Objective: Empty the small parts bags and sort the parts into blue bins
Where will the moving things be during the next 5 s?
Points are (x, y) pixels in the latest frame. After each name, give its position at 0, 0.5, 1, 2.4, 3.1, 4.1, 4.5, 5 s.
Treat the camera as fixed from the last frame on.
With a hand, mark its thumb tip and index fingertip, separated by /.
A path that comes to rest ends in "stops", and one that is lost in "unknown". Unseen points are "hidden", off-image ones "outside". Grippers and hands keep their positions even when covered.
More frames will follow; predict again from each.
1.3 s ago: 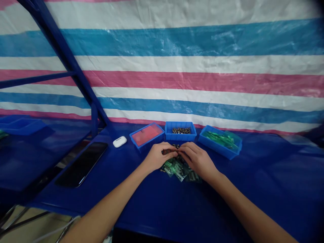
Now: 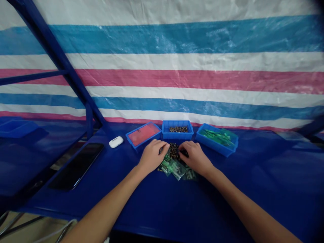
small metal part: hidden hidden hidden hidden hidden (178, 152) (175, 150) (180, 145)
left hand: (169, 146)/(169, 149) (174, 151)/(175, 152) (174, 151)/(174, 149) (160, 137)/(166, 139) (160, 140)/(165, 151) (177, 152)/(178, 152) (175, 150)/(172, 148) (168, 143)/(169, 146)
right hand: (180, 152)/(179, 151) (178, 151)/(174, 146) (178, 151)/(175, 148) (175, 156)/(172, 155) (179, 147)/(177, 147) (179, 155)/(179, 150) (179, 153)/(175, 152) (183, 148)/(179, 146)

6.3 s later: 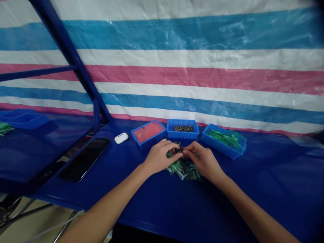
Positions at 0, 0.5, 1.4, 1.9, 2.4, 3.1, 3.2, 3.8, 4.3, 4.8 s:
small metal part: hidden hidden hidden hidden (181, 153) (180, 156) (180, 146) hidden hidden hidden
left hand: (182, 155)/(180, 151) (181, 156)/(181, 154) (168, 142)/(171, 138) (168, 142)/(169, 140) (181, 152)/(182, 153) (180, 157)/(182, 151) (179, 150)/(179, 140) (170, 144)/(172, 143) (177, 150)/(179, 148) (181, 154)/(182, 153)
right hand: (185, 152)/(185, 154) (184, 153)/(181, 154) (183, 147)/(177, 145) (185, 147)/(185, 147) (182, 154)/(184, 155) (182, 157)/(180, 159) (184, 145)/(182, 146) (189, 153)/(189, 151) (186, 155)/(183, 151) (187, 154)/(181, 153)

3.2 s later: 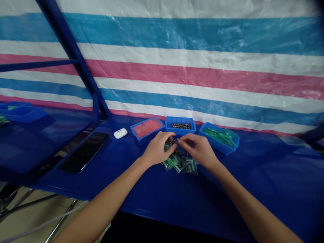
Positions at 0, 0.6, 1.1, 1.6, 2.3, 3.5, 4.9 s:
left hand: (176, 145)/(177, 135) (168, 139)/(170, 138) (174, 144)/(177, 143) (178, 148)/(179, 147) (178, 149)/(178, 149) (178, 147)/(183, 145) (169, 140)/(171, 140)
right hand: (181, 139)/(179, 141) (186, 148)/(186, 146) (183, 149)/(180, 145) (184, 148)/(178, 147) (183, 148)/(177, 147) (182, 148)/(181, 153) (187, 148)/(186, 149)

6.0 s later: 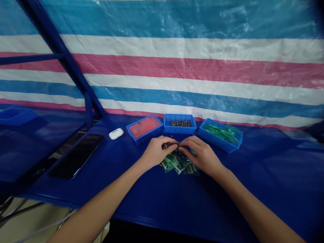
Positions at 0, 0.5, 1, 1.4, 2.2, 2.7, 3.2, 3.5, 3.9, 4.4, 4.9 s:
small metal part: hidden hidden hidden hidden hidden hidden hidden (179, 146) (178, 146) (179, 120) hidden
left hand: (177, 146)/(179, 145) (165, 134)/(167, 135) (168, 137)/(170, 139) (178, 148)/(178, 146) (170, 141)/(170, 129) (166, 140)/(167, 139) (170, 142)/(171, 138) (176, 148)/(177, 140) (178, 148)/(177, 145) (169, 138)/(170, 134) (163, 135)/(165, 137)
right hand: (183, 150)/(179, 148) (185, 128)/(183, 122) (180, 146)/(180, 149) (181, 144)/(180, 146) (182, 128)/(181, 129) (188, 146)/(187, 144) (184, 144)/(182, 141) (182, 144)/(180, 143) (179, 145)/(178, 147) (182, 121)/(182, 124) (179, 147)/(179, 148)

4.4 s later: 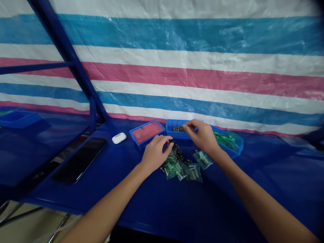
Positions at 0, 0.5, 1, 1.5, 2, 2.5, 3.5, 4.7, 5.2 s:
small metal part: hidden hidden hidden hidden hidden hidden hidden (182, 153) (182, 143)
left hand: (172, 145)/(174, 140) (167, 141)/(168, 143) (178, 150)/(180, 151) (179, 150)/(180, 150) (179, 150)/(184, 147) (177, 151)/(179, 147) (167, 143)/(167, 144) (182, 154)/(183, 154) (175, 144)/(176, 149)
right hand: (185, 128)/(185, 130) (182, 153)/(182, 154) (186, 149)/(182, 149) (184, 150)/(180, 151) (184, 147)/(183, 151) (182, 150)/(181, 152) (179, 147)/(177, 147) (184, 156)/(181, 155) (186, 145)/(183, 143)

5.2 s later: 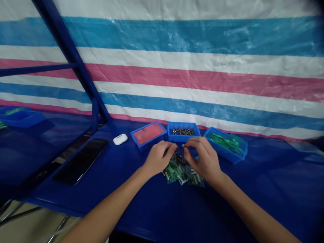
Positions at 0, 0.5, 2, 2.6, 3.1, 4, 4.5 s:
left hand: (175, 146)/(177, 151) (163, 140)/(163, 135) (178, 153)/(182, 148) (179, 150)/(185, 147) (181, 153)/(181, 153) (171, 143)/(169, 152) (176, 150)/(172, 157)
right hand: (187, 148)/(183, 145) (186, 138)/(182, 135) (199, 151)/(199, 151) (193, 151)/(191, 150) (185, 153)/(182, 151) (184, 152)/(182, 152) (190, 153)/(186, 153)

